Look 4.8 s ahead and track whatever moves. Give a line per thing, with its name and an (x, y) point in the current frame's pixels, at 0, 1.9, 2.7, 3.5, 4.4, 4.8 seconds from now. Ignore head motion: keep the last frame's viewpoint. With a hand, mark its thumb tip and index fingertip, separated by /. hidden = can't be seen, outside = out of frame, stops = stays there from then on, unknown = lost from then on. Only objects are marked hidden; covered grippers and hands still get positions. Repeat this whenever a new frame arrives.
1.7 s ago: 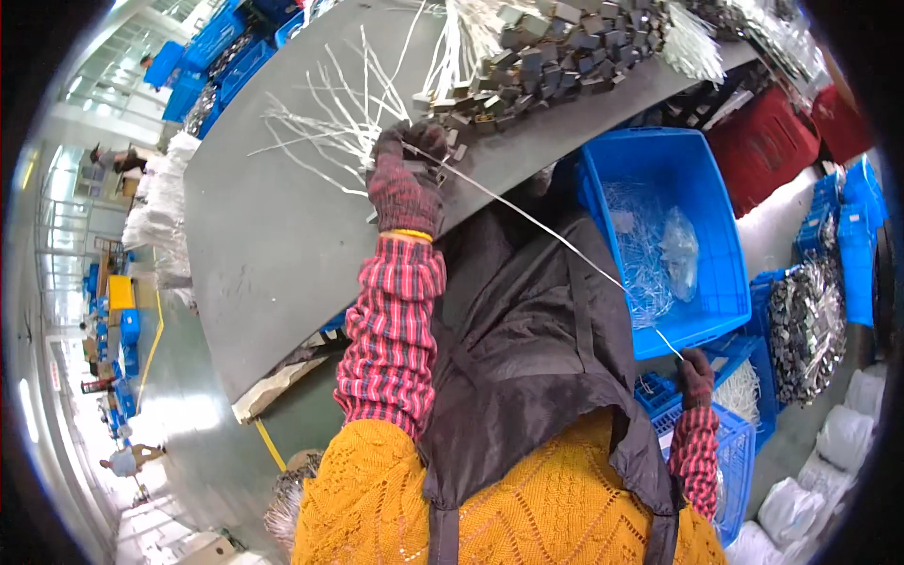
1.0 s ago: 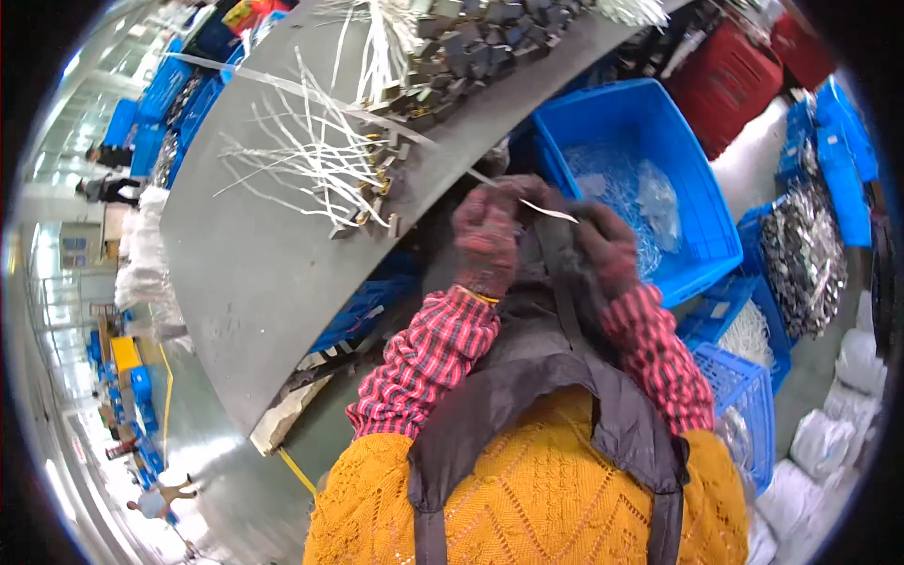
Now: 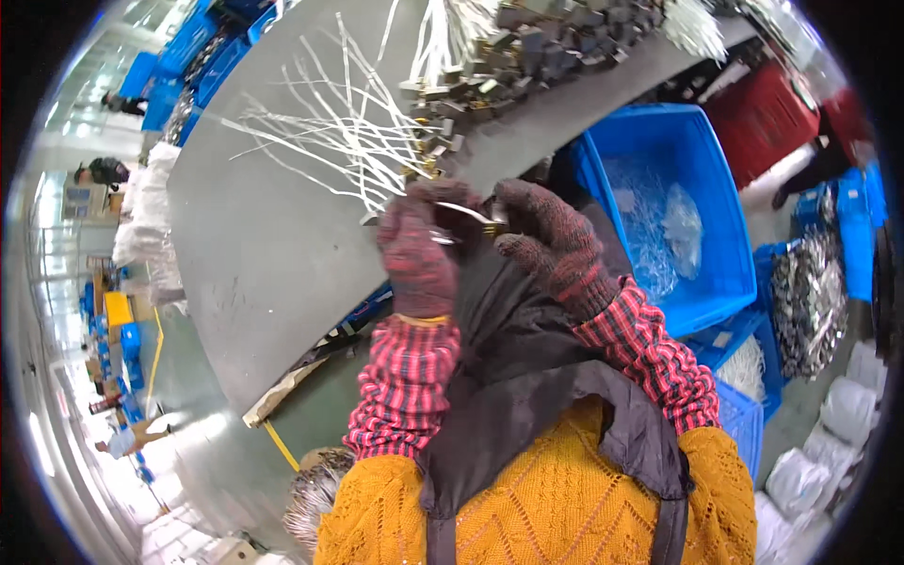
small bunch of short clear tubes: (439, 236) (399, 184) (517, 153) (545, 163) (602, 188) (594, 193)
left hand: (411, 189)/(447, 190) (470, 193)/(451, 159) (573, 181)/(562, 149) (567, 177)/(584, 166) (627, 206)/(640, 214) (615, 215)/(627, 224)
right hand: (507, 241)/(507, 187) (473, 126)/(469, 91) unknown

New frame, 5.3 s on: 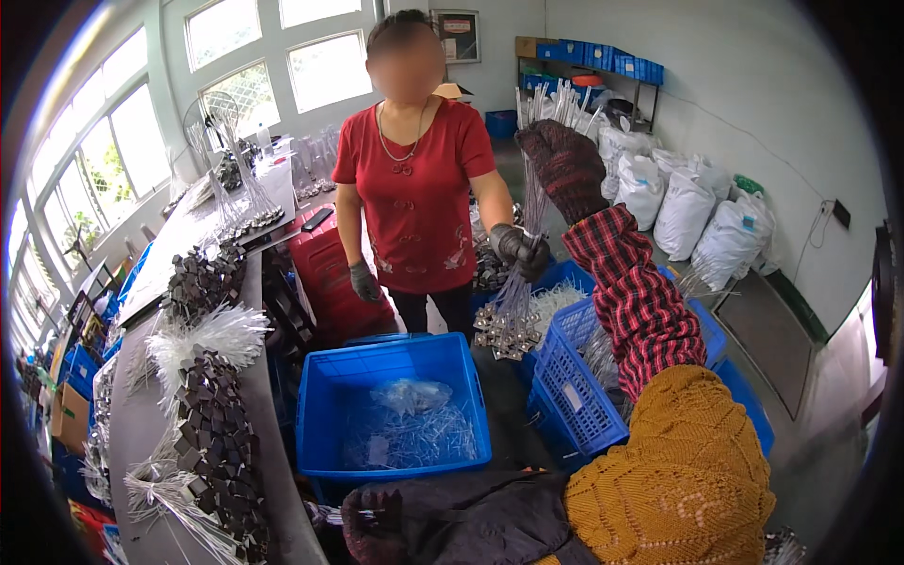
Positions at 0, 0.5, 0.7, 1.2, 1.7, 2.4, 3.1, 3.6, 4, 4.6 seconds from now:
small bunch of short clear tubes: (329, 516) (330, 521) (334, 509) (345, 515) (349, 513) (347, 517) (347, 510) (351, 512) (356, 511) (362, 511)
left hand: (347, 502)/(355, 494) (354, 511)/(361, 497) (377, 498)/(370, 486) (360, 512)/(366, 498) (387, 513)/(367, 497) (386, 518)/(367, 502) (373, 506)/(378, 496) (387, 511)/(392, 493) (380, 512)/(383, 493) (381, 509)/(395, 496)
right hand: (519, 137)/(528, 133) (528, 137)/(536, 132) (538, 140)/(547, 136) (549, 145)/(554, 154) (520, 140)/(536, 147) (500, 140)/(511, 136) (489, 127)/(502, 124) (500, 130)/(505, 122) (514, 114)/(529, 83) (437, 337)/(406, 286)

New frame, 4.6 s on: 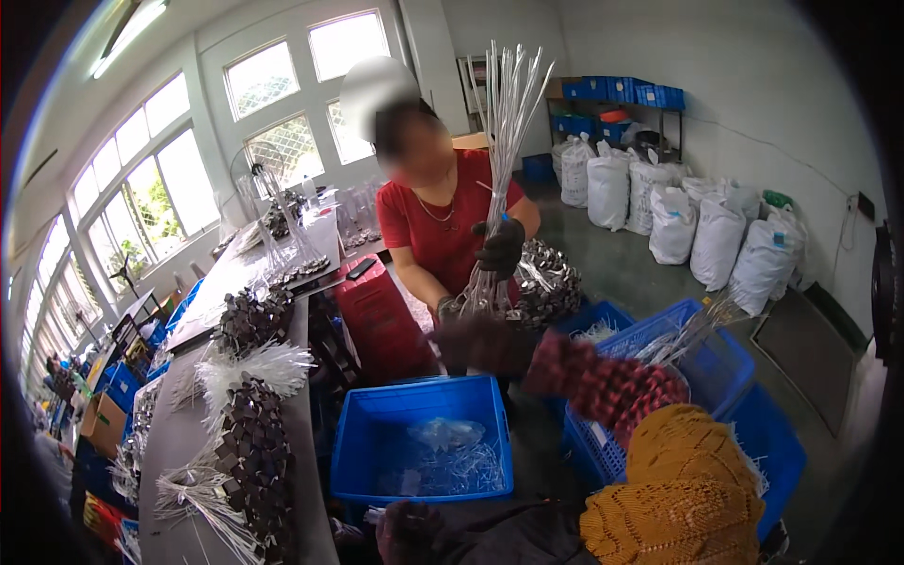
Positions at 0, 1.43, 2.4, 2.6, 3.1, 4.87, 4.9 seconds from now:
white wire with square metal end: hidden hidden hidden hidden (228, 544) (386, 540) (383, 543)
small bunch of short clear tubes: (374, 516) hidden hidden outside hidden (317, 558) (317, 558)
left hand: (392, 516)/(406, 506) (430, 517)/(413, 501) (384, 551)/(383, 540) outside outside (329, 537)/(324, 532) (329, 538)/(326, 533)
right hand: (443, 367)/(417, 325) (401, 519)/(374, 508) (389, 530)/(359, 516) (380, 547)/(351, 538) (271, 564)/(253, 550) (495, 480)/(485, 472) (488, 476)/(480, 468)

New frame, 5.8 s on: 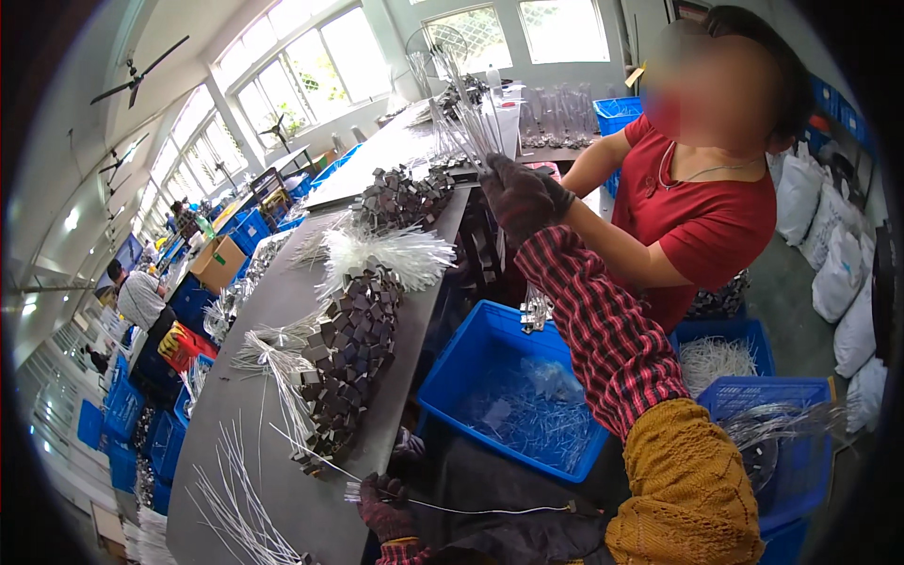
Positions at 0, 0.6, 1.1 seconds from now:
right hand: (487, 174)/(496, 159) (492, 149)/(505, 134) (486, 120)/(502, 113)

